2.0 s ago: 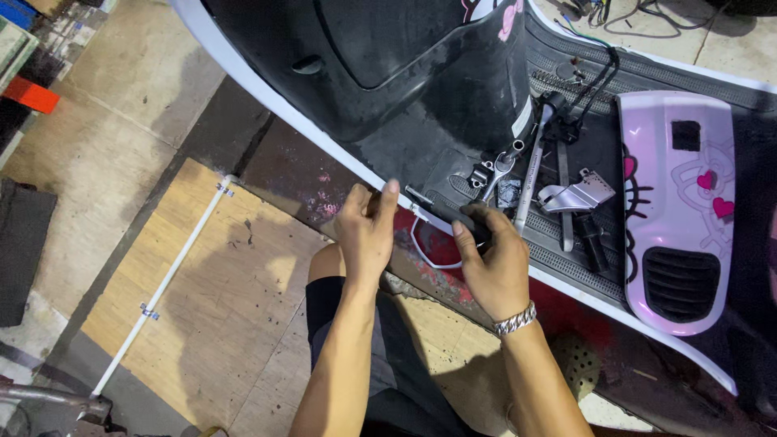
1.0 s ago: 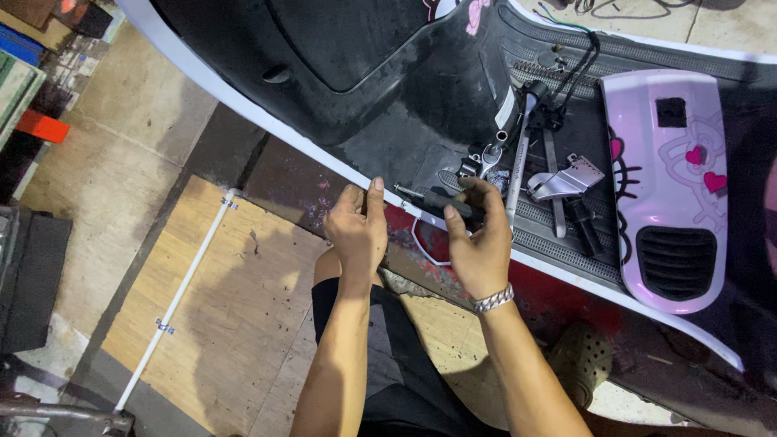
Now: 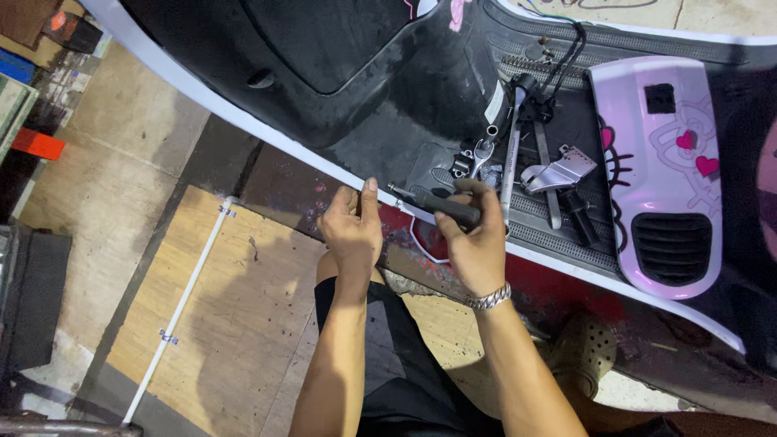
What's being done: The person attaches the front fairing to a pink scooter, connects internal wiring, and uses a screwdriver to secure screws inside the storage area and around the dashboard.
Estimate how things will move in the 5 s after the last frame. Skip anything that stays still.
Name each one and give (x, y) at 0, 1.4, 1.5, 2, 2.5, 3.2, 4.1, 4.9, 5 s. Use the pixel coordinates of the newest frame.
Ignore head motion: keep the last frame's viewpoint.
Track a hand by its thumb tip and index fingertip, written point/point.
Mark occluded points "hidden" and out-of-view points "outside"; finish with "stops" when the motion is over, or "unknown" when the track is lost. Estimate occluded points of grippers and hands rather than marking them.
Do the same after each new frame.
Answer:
black-handled screwdriver: (437, 204) (464, 213) (465, 211) (457, 213) (442, 210) (430, 203) (428, 203) (448, 207) (447, 204)
left hand: (370, 179)/(370, 195) (401, 205)/(394, 213) (385, 218)/(382, 222) (408, 200)/(398, 205) (366, 198)/(349, 179) (389, 193)/(386, 175) (396, 199)/(382, 174) (398, 185)/(409, 187) (399, 177)/(411, 181)
right hand: (438, 202)/(457, 184) (455, 220)/(455, 198) (458, 217)/(456, 197) (454, 215)/(450, 200) (444, 214)/(448, 203) (432, 206)/(427, 198) (431, 194)/(433, 189) (451, 212)/(452, 200) (453, 210)/(454, 198)

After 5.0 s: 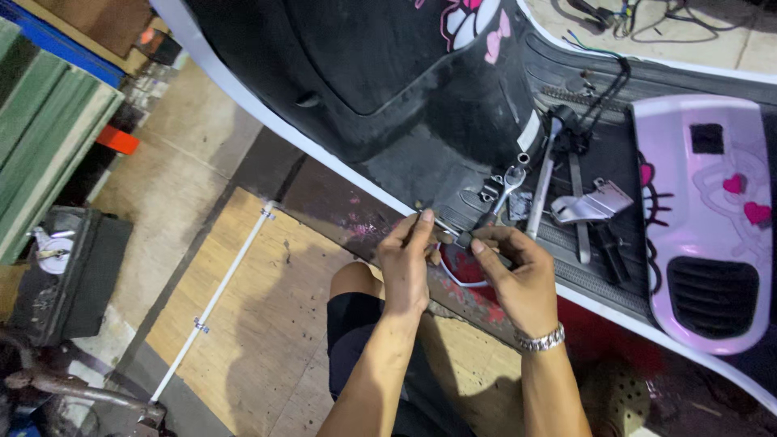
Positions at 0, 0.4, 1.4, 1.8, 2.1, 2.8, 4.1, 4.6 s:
black-handled screwdriver: (471, 242) (475, 222) (371, 129) (356, 114) (350, 110) (351, 113) (352, 121) (347, 123)
small silver screw: hidden (418, 179) (314, 104) (296, 97) hidden hidden hidden hidden
left hand: (427, 209)/(438, 214) (387, 189)/(303, 176) (362, 143)/(270, 132) (366, 132)/(269, 126) (370, 117)/(264, 114) (372, 117)/(265, 110) (375, 127)/(268, 112) (375, 123)/(272, 117)
right hand: (475, 248)/(479, 236) (479, 234)/(485, 217) (370, 128)/(372, 112) (369, 134)/(367, 101) (361, 126)/(367, 99) (358, 125)/(380, 99) (357, 126)/(382, 115) (346, 144)/(368, 112)

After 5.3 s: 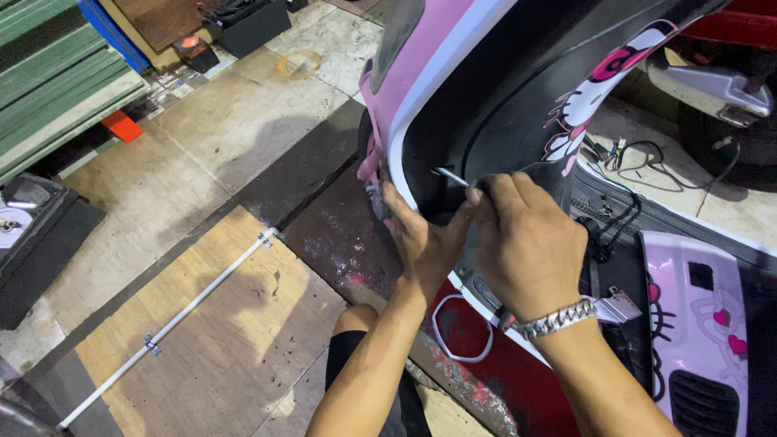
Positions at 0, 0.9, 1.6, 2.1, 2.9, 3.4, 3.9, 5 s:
black-handled screwdriver: (477, 189) (479, 197) (472, 186) (481, 196) (611, 385) (609, 386) (580, 330) (744, 102)
small silver screw: hidden hidden hidden hidden hidden hidden (592, 293) (571, 43)
left hand: (477, 203)/(390, 167) (472, 205)/(390, 171) (470, 201)/(389, 173) (469, 204)/(395, 177) (544, 339)/(548, 323) (557, 324)/(555, 311) (596, 295)/(598, 297) (531, 90)/(571, 55)
right hand: (471, 197)/(490, 188) (462, 209)/(498, 191) (473, 189)/(483, 178) (465, 198)/(496, 196) (595, 384)/(610, 407) (594, 385)/(602, 394) (573, 335)/(584, 331) (717, 143)/(776, 62)

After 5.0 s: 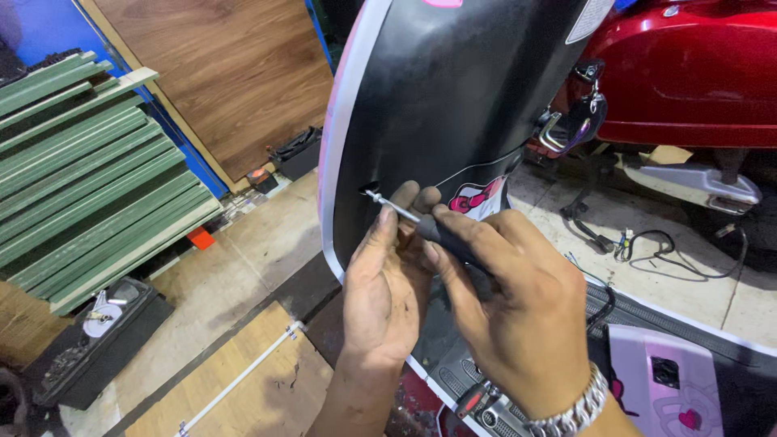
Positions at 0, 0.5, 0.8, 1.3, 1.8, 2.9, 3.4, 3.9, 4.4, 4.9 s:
black-handled screwdriver: (437, 232) (419, 208) (400, 197) (410, 208) (428, 210) (407, 211) (398, 213) (404, 203) (420, 206) (519, 307)
left hand: (378, 214)/(409, 191) (383, 202)/(408, 182) (381, 180)/(405, 180) (415, 188)/(429, 191) (400, 190)/(415, 187) (416, 182)/(429, 205) (404, 184)/(416, 197) (402, 183)/(410, 203) (397, 201)/(421, 197) (461, 289)/(470, 291)
right hand: (433, 253)/(443, 213) (414, 227)/(419, 185) (427, 221)/(428, 182) (426, 212)/(431, 175) (427, 220)/(445, 202) (419, 217)/(437, 177) (399, 226)/(420, 190) (399, 209)/(425, 191) (411, 213)/(433, 212) (513, 318)/(534, 319)

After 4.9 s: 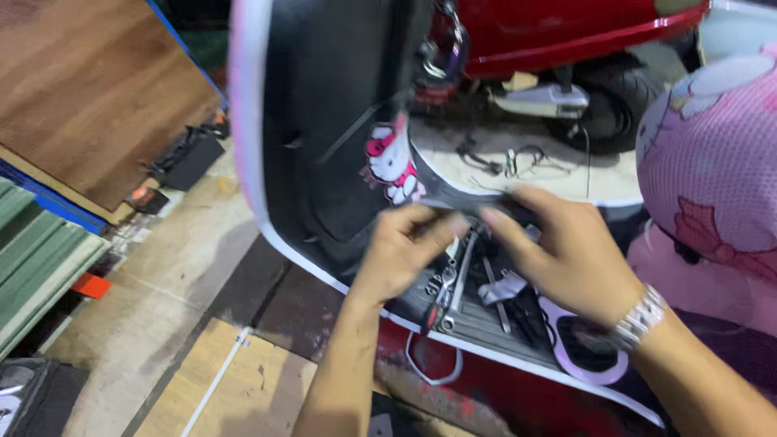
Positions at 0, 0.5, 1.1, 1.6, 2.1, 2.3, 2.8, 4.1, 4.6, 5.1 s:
black-handled screwdriver: (492, 214) (566, 322) (584, 372) (605, 433) outside outside (616, 96) outside outside hidden
pink scooter handlebar with dashboard: hidden hidden hidden (306, 73) (411, 77) (380, 78) (299, 177) (318, 159) (360, 180) (461, 125)
left hand: (438, 217)/(444, 218) (477, 261)/(474, 255) (498, 273)/(492, 271) (529, 281)/(523, 292) unknown
right hand: (490, 223)/(505, 220) (572, 327)/(563, 342) (555, 396)/(557, 426) (599, 403)/(590, 424) outside outside (635, 91)/(599, 95) (707, 52)/(730, 129) outside outside/(763, 138)

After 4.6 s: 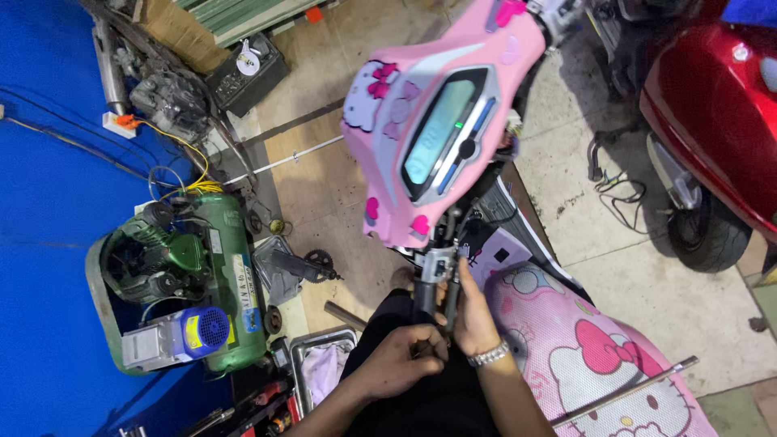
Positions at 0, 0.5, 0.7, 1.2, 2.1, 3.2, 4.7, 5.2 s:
black-handled screwdriver: (453, 295) hidden hidden hidden hidden (589, 77) (606, 101) (506, 260)
pink scooter handlebar with dashboard: (442, 136) (525, 140) (549, 140) (557, 148) (585, 162) (466, 172) (543, 212) (448, 165)
left hand: (439, 368)/(440, 361) (411, 327)/(412, 316) (400, 332)/(406, 320) (385, 332)/(391, 323) (387, 317)/(393, 311) (418, 303)/(425, 288) (420, 316)/(429, 309) (450, 353)/(448, 335)
right hand: (466, 261)/(438, 277) (482, 264)/(457, 261) (490, 270)/(457, 271) (493, 268)/(451, 282) (511, 267)/(456, 281) (562, 90)/(577, 45) (592, 88)/(600, 96) (501, 265)/(500, 257)

